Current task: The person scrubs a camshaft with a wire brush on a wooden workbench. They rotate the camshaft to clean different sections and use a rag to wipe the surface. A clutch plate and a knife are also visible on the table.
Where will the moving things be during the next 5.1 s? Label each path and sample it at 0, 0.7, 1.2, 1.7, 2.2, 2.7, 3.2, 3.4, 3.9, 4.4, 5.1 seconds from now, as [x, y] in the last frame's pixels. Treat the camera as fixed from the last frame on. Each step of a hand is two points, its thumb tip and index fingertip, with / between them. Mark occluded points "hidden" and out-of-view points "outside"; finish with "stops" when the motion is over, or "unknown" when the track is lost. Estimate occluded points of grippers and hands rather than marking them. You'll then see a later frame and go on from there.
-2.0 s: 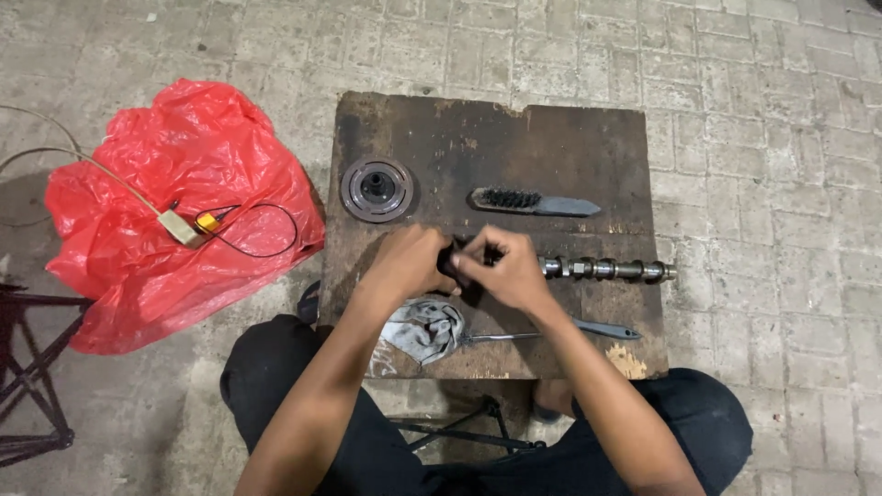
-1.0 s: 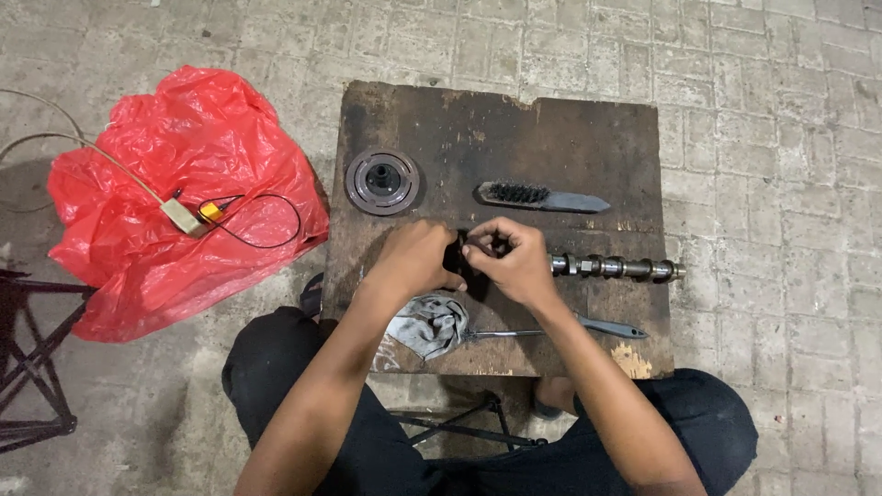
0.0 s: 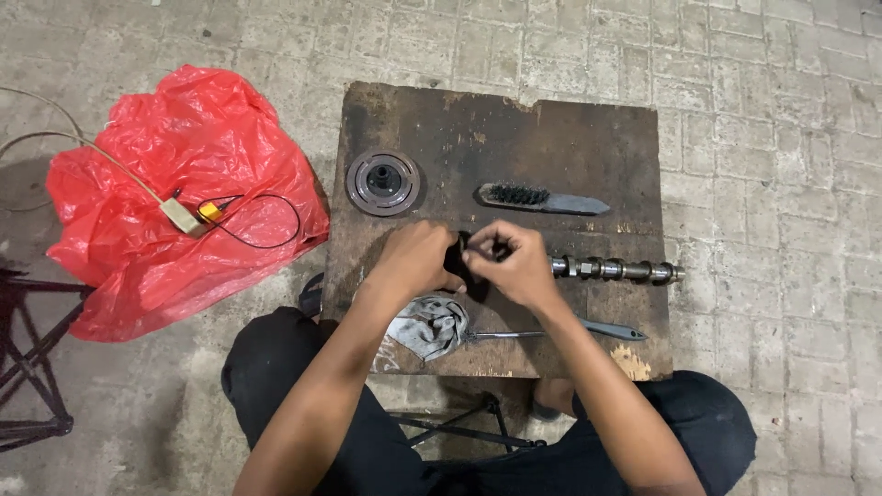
left hand: [453, 286]/[445, 253] [453, 284]/[446, 250] [450, 286]/[442, 256] [454, 284]/[444, 256] [450, 284]/[441, 254] [464, 280]/[450, 255] [462, 290]/[453, 247] [458, 291]/[457, 247] [454, 290]/[459, 245] [453, 291]/[457, 241] [457, 290]/[461, 238]
right hand: [468, 260]/[471, 244] [467, 253]/[472, 241] [465, 265]/[468, 252] [471, 242]/[477, 234] [469, 261]/[473, 249] [476, 240]/[476, 228] [489, 255]/[482, 241] [485, 260]/[480, 243] [474, 256]/[473, 241] [471, 272]/[470, 260] [469, 261]/[471, 250]

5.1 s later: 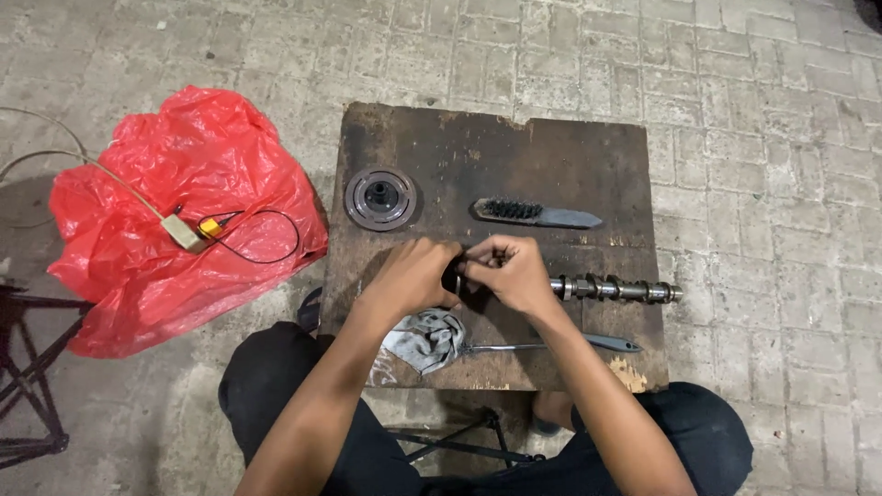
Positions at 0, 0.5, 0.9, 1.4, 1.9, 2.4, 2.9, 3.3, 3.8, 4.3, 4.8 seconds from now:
right hand: [464, 272]/[466, 261] [463, 288]/[464, 275] [468, 272]/[468, 262] [467, 289]/[465, 277] [465, 277]/[466, 265] [467, 267]/[467, 260] [466, 274]/[464, 262] [472, 260]/[474, 252] [476, 259]/[476, 252] [477, 257]/[478, 248] [458, 282]/[457, 271]

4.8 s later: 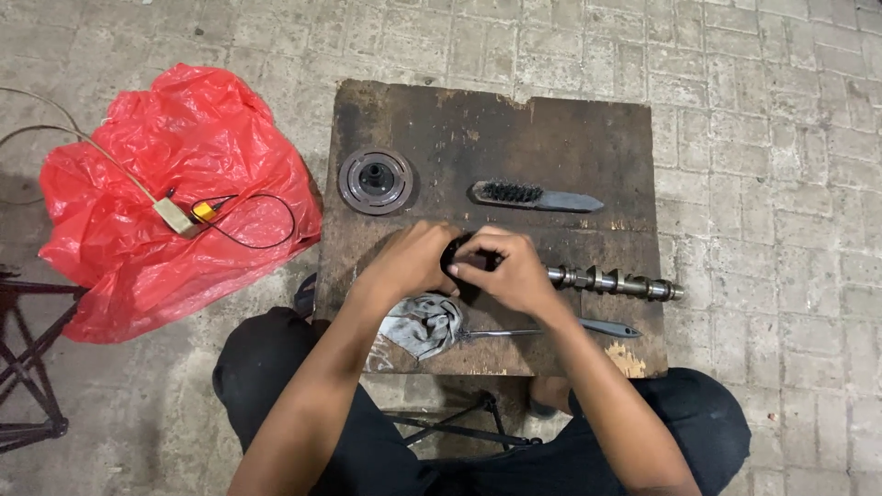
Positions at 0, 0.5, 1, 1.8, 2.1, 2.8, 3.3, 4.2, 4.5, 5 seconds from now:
small dark piece of sandpaper: [462, 260] [459, 244] [455, 248] [456, 263] [456, 260] [461, 241] [469, 231] [458, 248] [457, 255] [456, 261]
right hand: [457, 270]/[456, 258] [458, 253]/[461, 244] [455, 256]/[462, 246] [453, 272]/[462, 263] [451, 269]/[461, 258] [459, 249]/[467, 241] [471, 233]/[480, 234] [455, 259]/[463, 254] [453, 264]/[462, 258] [453, 269]/[461, 260]

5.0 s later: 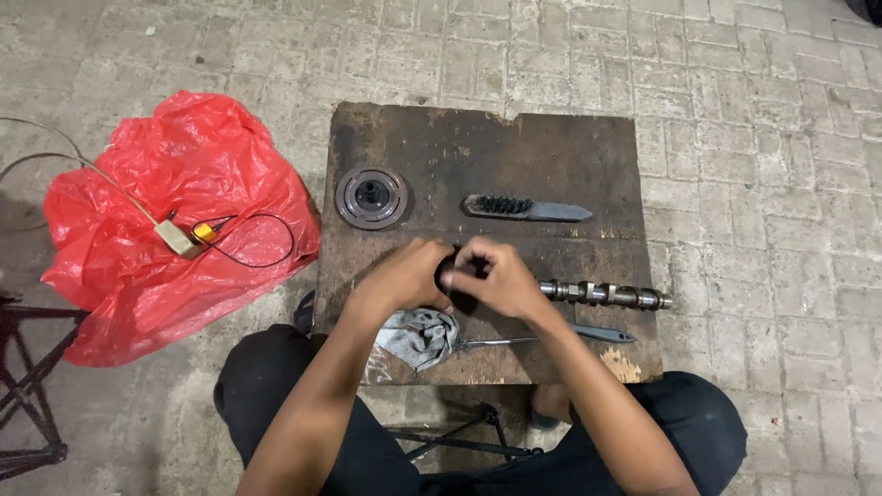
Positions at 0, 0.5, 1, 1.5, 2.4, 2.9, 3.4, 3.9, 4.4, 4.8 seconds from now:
small dark piece of sandpaper: [453, 271] [458, 254] [455, 276] [456, 256] [454, 251] [461, 245] [463, 248] [460, 255] [459, 262] [457, 265]
left hand: [446, 312]/[450, 276] [447, 309]/[447, 277] [451, 310]/[449, 274] [447, 310]/[445, 276] [444, 309]/[446, 278] [446, 311]/[444, 278] [441, 300]/[444, 261] [449, 300]/[443, 266] [444, 298]/[445, 266] [443, 301]/[449, 257]
right hand: [452, 280]/[458, 270] [456, 263]/[462, 259] [450, 285]/[460, 279] [458, 262]/[462, 260] [453, 259]/[464, 259] [464, 243]/[470, 247] [463, 251]/[469, 250] [463, 262]/[468, 263] [459, 266]/[463, 266] [456, 276]/[461, 272]

